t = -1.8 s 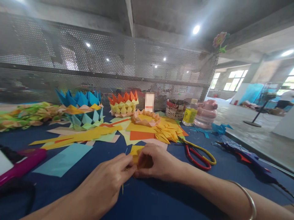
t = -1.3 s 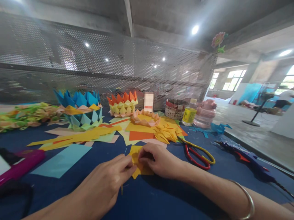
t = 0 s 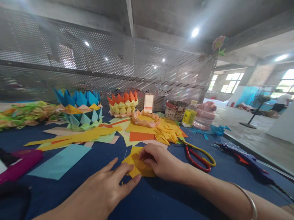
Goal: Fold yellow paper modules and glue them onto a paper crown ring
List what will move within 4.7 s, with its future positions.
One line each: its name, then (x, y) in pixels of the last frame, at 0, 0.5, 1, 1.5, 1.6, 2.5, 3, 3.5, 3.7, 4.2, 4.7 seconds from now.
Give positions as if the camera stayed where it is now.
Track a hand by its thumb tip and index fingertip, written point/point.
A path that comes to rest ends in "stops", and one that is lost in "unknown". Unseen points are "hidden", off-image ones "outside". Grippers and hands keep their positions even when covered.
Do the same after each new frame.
left hand: (102, 198)/(140, 180) (113, 183)/(140, 173) (126, 159)/(131, 152) (132, 169)/(139, 169) (131, 170)/(138, 169) (120, 173)/(132, 167) (126, 165)/(133, 169) (127, 164)/(138, 166) (129, 163)/(135, 168) (125, 170)/(138, 161) (127, 163)/(132, 169)
right hand: (148, 161)/(141, 161) (151, 154)/(145, 153) (143, 149)/(148, 153) (141, 160)/(138, 156) (142, 160)/(136, 158) (141, 174)/(133, 162) (146, 164)/(136, 162) (149, 158)/(137, 165) (150, 158)/(137, 160) (141, 166)/(145, 169) (146, 159)/(140, 161)

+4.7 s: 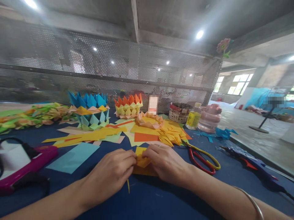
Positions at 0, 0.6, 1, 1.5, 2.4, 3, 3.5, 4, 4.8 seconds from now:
left hand: (132, 162)/(136, 169) (132, 166)/(135, 174) (130, 166)/(133, 174) (127, 169)/(138, 171) (123, 171)/(136, 177) (121, 171)/(139, 176) stops
right hand: (150, 159)/(144, 161) (144, 170)/(143, 171) (151, 166)/(150, 171) (143, 164)/(148, 168) (148, 165)/(148, 166) (144, 163)/(154, 165) (147, 166)/(155, 166) (148, 159)/(155, 164) (153, 163)/(154, 156)

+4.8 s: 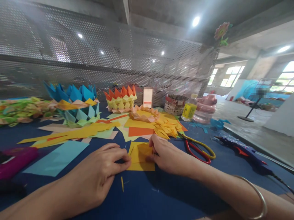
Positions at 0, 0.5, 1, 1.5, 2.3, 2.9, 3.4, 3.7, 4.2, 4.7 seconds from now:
folded yellow paper module: (142, 155) (141, 155) (140, 155) (142, 161) (144, 167) (144, 168) (142, 170) stops
left hand: (115, 167)/(135, 170) (113, 167)/(132, 172) (119, 162)/(133, 170) (119, 165)/(133, 169) (117, 174)/(137, 171) (116, 176)/(138, 171) (116, 175)/(135, 171) (115, 180)/(134, 171) (117, 175)/(134, 170) (117, 179)/(136, 168)
right hand: (149, 157)/(150, 150) (151, 150)/(151, 145) (146, 141)/(151, 150) (144, 158)/(144, 152) (140, 157)/(143, 157) (139, 160)/(140, 159) (144, 159)/(138, 164) (144, 161)/(138, 166) (144, 163)/(138, 167) (147, 165)/(139, 169)

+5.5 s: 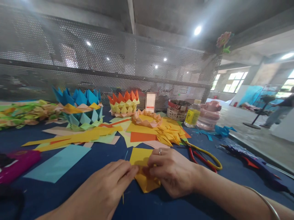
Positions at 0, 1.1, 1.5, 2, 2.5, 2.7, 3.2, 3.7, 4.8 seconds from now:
left hand: (115, 190)/(137, 174) (115, 184)/(140, 172) (115, 183)/(139, 172) (116, 184)/(141, 174) (117, 186)/(145, 178) (116, 186)/(145, 179) (114, 186)/(144, 178) (124, 183)/(145, 177) (143, 182)/(146, 181)
right hand: (159, 177)/(152, 179) (163, 180)/(156, 177) (163, 171)/(158, 171) (148, 183)/(152, 166) (154, 173)/(150, 176) (159, 175)/(153, 180) (166, 172)/(159, 182) (152, 186)/(154, 180) (152, 179)/(153, 182)

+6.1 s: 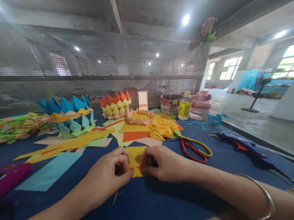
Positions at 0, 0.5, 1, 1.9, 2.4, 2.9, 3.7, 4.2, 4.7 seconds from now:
left hand: (131, 169)/(124, 178) (133, 168)/(130, 170) (127, 170)/(133, 164) (120, 179)/(128, 190) (122, 181)/(136, 182) (122, 181)/(140, 178) (122, 184)/(143, 182) (118, 183)/(140, 182) (120, 186)/(143, 182)
right hand: (148, 171)/(144, 167) (137, 172)/(142, 159) (138, 172)/(140, 162) (138, 165)/(139, 162) (150, 166)/(135, 173) (143, 165)/(135, 171) (140, 170)/(143, 171) (141, 168)/(144, 168) (141, 169)/(145, 165)

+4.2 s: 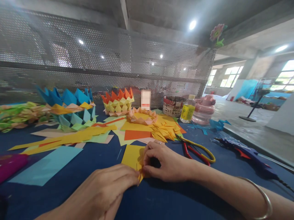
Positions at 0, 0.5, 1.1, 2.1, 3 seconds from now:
flat yellow paper square: (134, 158) (134, 158) (134, 158) (134, 158) (136, 164)
left hand: (122, 183)/(144, 184) (123, 186)/(147, 185) (128, 188)/(148, 188) (124, 180)/(140, 194) (117, 145)/(126, 146)
right hand: (143, 170)/(146, 169) (143, 170)/(148, 167) (148, 165)/(146, 162) (148, 160)/(150, 158) (138, 165)/(141, 148)

